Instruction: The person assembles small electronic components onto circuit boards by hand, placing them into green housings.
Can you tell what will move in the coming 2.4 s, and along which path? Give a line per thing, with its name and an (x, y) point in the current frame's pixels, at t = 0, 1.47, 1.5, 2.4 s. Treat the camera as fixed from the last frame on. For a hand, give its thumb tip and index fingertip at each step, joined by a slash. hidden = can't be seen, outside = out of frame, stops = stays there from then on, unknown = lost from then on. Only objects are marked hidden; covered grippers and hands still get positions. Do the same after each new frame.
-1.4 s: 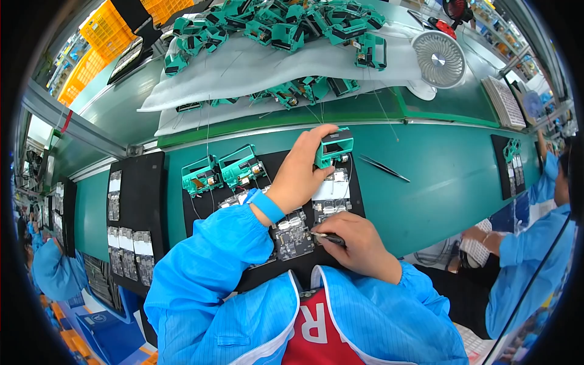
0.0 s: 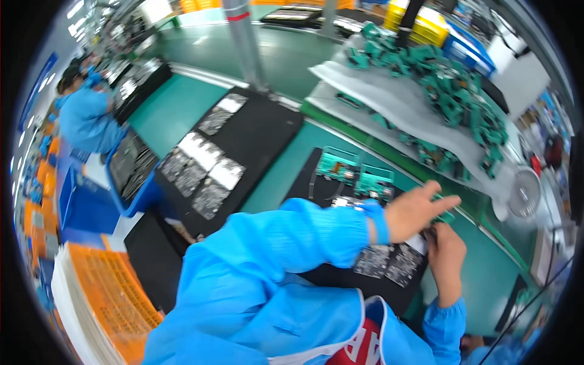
green plastic housing: (442, 210) (431, 201) stops
green plastic housing: (375, 182) (395, 190) stops
left hand: (423, 219)/(455, 198) (384, 208)/(397, 174) (384, 208)/(397, 174) (382, 213)/(394, 176)
right hand: (430, 238)/(434, 232) (372, 263)/(379, 255) stops

